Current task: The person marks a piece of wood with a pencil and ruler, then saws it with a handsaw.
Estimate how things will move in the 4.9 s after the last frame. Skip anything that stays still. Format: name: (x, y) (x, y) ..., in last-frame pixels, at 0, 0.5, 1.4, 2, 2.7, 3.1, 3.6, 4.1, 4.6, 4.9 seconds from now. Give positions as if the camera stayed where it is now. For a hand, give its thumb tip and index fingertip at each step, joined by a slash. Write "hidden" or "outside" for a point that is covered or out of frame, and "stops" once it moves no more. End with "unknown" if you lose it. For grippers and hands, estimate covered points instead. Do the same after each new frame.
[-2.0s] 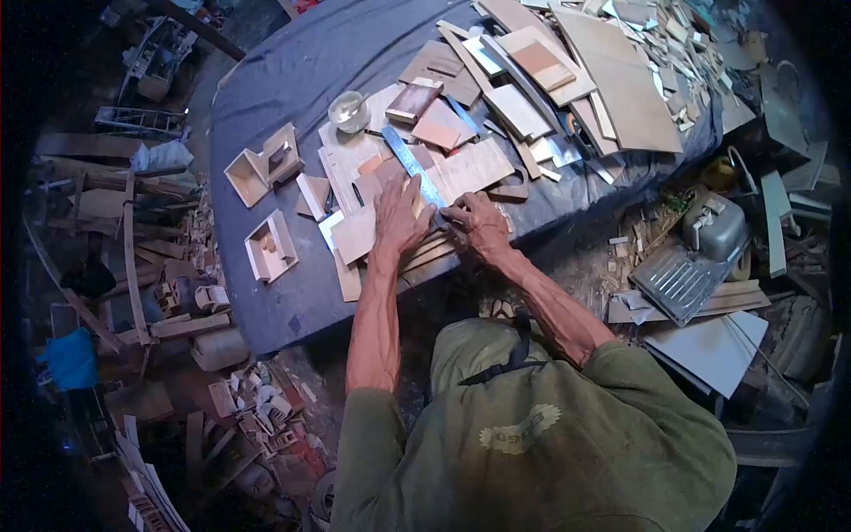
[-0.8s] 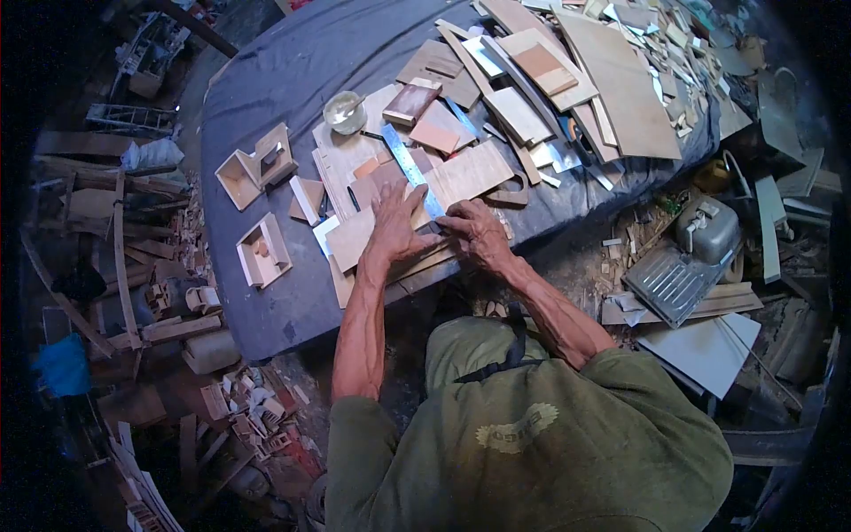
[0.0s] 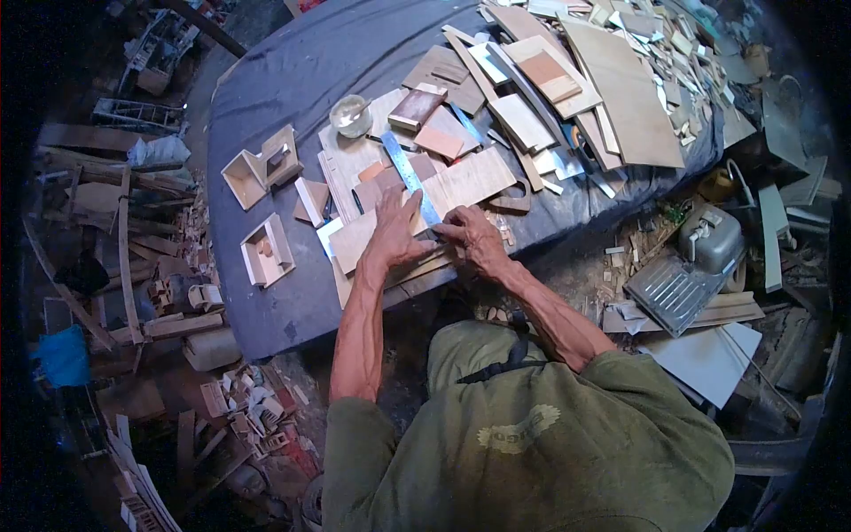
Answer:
long light plywood board: (428, 203) (426, 203) (419, 203) (420, 201) (416, 214) stops
red utility knife: hidden hidden hidden (445, 145) (442, 142) (440, 140) (442, 143) (444, 123) (333, 175) (331, 186)
small orange-pink wood piece: (440, 141) (440, 141) (440, 122) (497, 89) stops
left hand: (432, 246)/(417, 191) (430, 246)/(417, 195) (426, 244)/(415, 194) (428, 245)/(415, 193) (430, 255)/(419, 202) (430, 254)/(419, 201) (427, 258)/(417, 203) (426, 254)/(415, 202) (425, 252)/(426, 228) (424, 248)/(424, 218)
right hand: (458, 245)/(436, 228) (477, 192)/(474, 178) (449, 137)/(464, 121) (472, 125)/(481, 113) (448, 153)/(466, 151) (446, 145)/(456, 146) (451, 157)/(463, 152) (450, 139)/(455, 124) (337, 185)/(351, 180) (341, 178)/(346, 177)

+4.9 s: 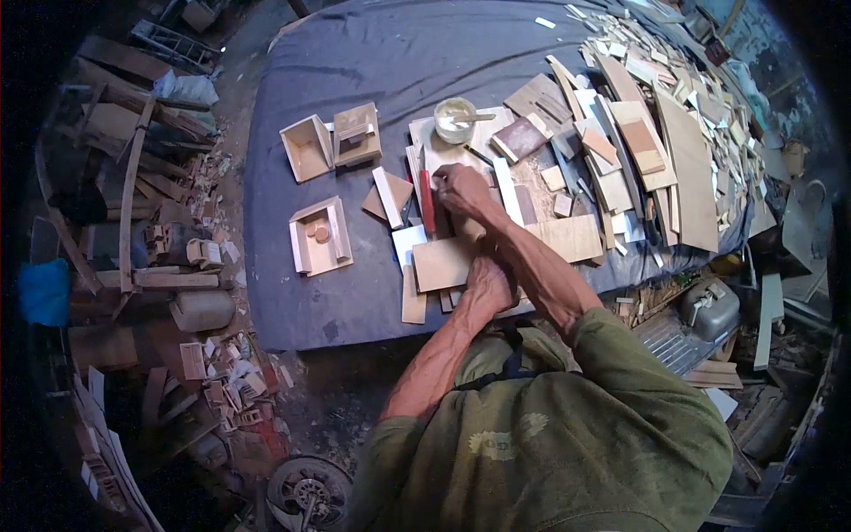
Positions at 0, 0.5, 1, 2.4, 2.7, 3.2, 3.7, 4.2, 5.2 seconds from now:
metal try square ruler: (509, 202) (508, 201) (508, 200) (512, 208) (513, 209) (525, 212) (524, 211) (524, 212) (524, 224)
dark pencil: hidden hidden hidden hidden hidden hidden (449, 214) (433, 211) (610, 250)
left hand: (514, 283)/(518, 252) (516, 280)/(518, 258) (516, 283)/(520, 258) (521, 269)/(517, 237) (524, 275)/(521, 245) (529, 269)/(526, 239) (532, 277)/(527, 247) (532, 275)/(530, 243) (522, 289)/(525, 242)
right hand: (438, 185)/(440, 185) (446, 201)/(445, 195) (443, 211)/(440, 194) (454, 234)/(456, 226) (450, 218)/(452, 217) (439, 223)/(441, 221) (456, 219)/(457, 217) (435, 200)/(443, 202) (606, 249)/(608, 245)

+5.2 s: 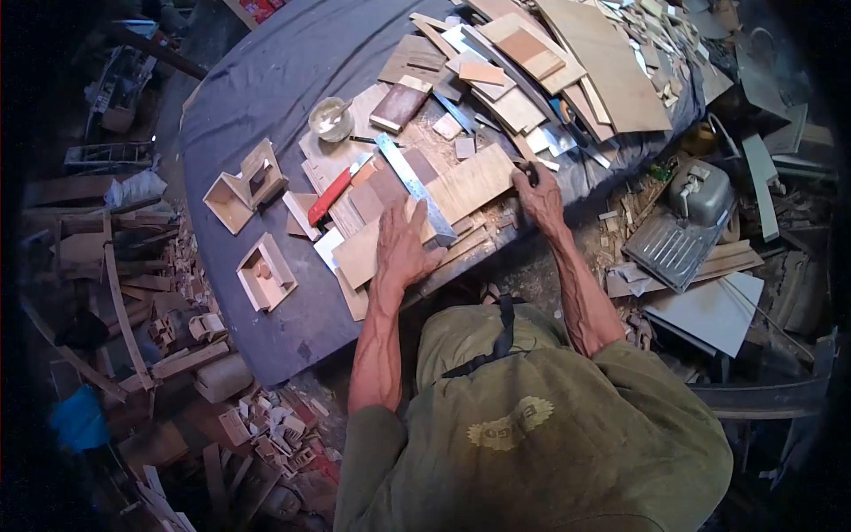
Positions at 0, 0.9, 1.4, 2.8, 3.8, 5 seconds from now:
dark pencil: (528, 172) (464, 231) (457, 236) (457, 236) (481, 208) (456, 196)
right hand: (519, 172)/(525, 168) (459, 247)/(452, 222) (460, 247)/(446, 224) (460, 245)/(446, 223) (473, 211)/(467, 204) (444, 196)/(440, 196)

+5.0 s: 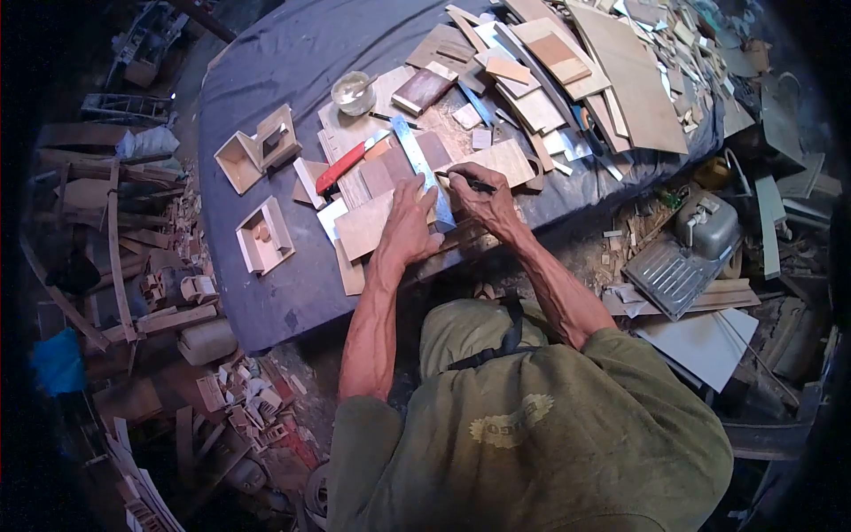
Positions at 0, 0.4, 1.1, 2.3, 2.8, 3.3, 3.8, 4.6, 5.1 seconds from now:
metal try square ruler: (419, 165) (419, 166) (422, 168) (420, 168) (420, 167) (422, 169) (423, 173) (331, 154) (309, 140)
dark pencil: (467, 181) (465, 181) (486, 222) (465, 167) (463, 169) (482, 213) (496, 195) (454, 199) (396, 186)
left hand: (436, 236)/(433, 190) (437, 235)/(433, 189) (438, 237)/(433, 191) (437, 237)/(431, 192) (436, 235)/(432, 193) (437, 235)/(434, 191) (438, 236)/(439, 225) (346, 206)/(345, 191) (332, 185)/(328, 172)
right hand: (455, 178)/(452, 179) (450, 178)/(447, 180) (472, 225)/(472, 224) (445, 168)/(450, 171) (445, 172)/(445, 178) (466, 219)/(469, 222) (491, 195)/(487, 181) (450, 205)/(441, 185) (387, 190)/(378, 172)

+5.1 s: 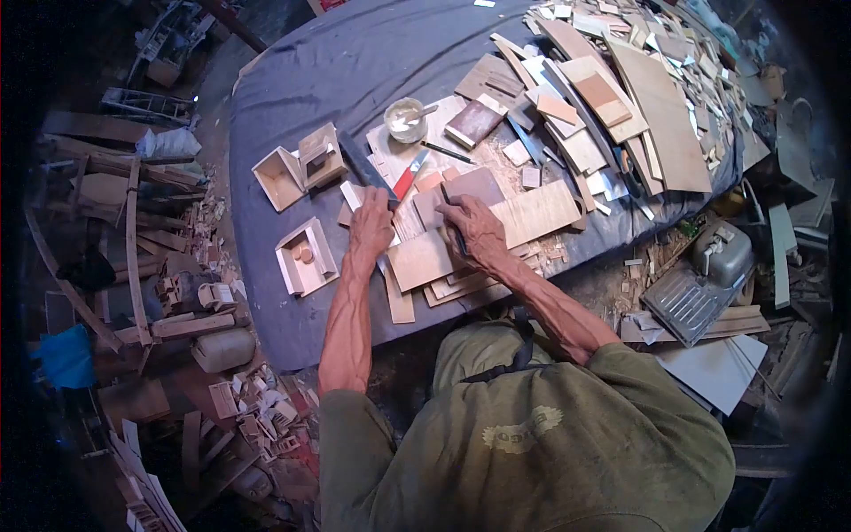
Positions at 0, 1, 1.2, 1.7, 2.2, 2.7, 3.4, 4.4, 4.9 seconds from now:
metal try square ruler: (362, 165) (376, 168) stops
long light plywood board: (485, 234) (483, 232) (483, 232) (482, 234) (490, 238) (503, 238) (509, 225) stops
red utility knife: (407, 178) (391, 183) (397, 188) (403, 196) stops
dark pencil: (453, 221) (398, 214) stops
left hand: (387, 215)/(384, 202) (382, 226)/(382, 207) (381, 226)/(380, 201) (376, 232)/(359, 213) (383, 241)/(366, 229) (388, 260)/(373, 248) (424, 265)/(401, 256) (454, 258)/(408, 252) (486, 217)/(460, 203)
right hand: (448, 226)/(441, 208) (402, 214)/(394, 187) (410, 218)/(407, 195) (498, 243)/(496, 196) (537, 246)/(514, 205) (557, 252)/(538, 221) (552, 256)/(550, 240) (546, 258)/(543, 246) (506, 161)/(506, 141)

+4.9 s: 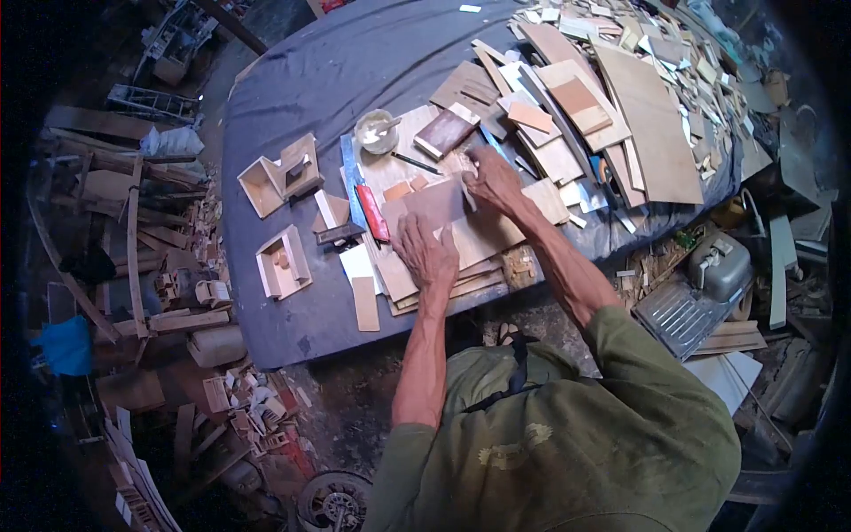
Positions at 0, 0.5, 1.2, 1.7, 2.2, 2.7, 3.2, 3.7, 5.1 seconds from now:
long light plywood board: (472, 234) (464, 239) (459, 243) (456, 242) (453, 245) (453, 245) (473, 240) (491, 234) (479, 234)
dark brown sanding block: (445, 132) (440, 136) (417, 160) (334, 208) (338, 215) (347, 221) stops
short tan wood slat: (366, 303) (366, 303) (366, 303) (366, 303) (366, 301) (331, 273) (336, 280) stops
left hand: (447, 229)/(421, 216) (445, 227)/(422, 214) (444, 229)/(421, 216) (449, 249)/(427, 224) (374, 316)/(335, 299) (339, 286)/(302, 279) (396, 268)/(390, 251) (419, 247)/(421, 227) (433, 304)/(402, 289)
right hand: (467, 172)/(470, 152) (452, 132)/(431, 118) (436, 173)/(405, 131) (330, 234)/(348, 194) (325, 229)/(352, 196) (422, 201)/(437, 186) (546, 217)/(567, 203) (525, 236)/(528, 242) (522, 232)/(515, 238)

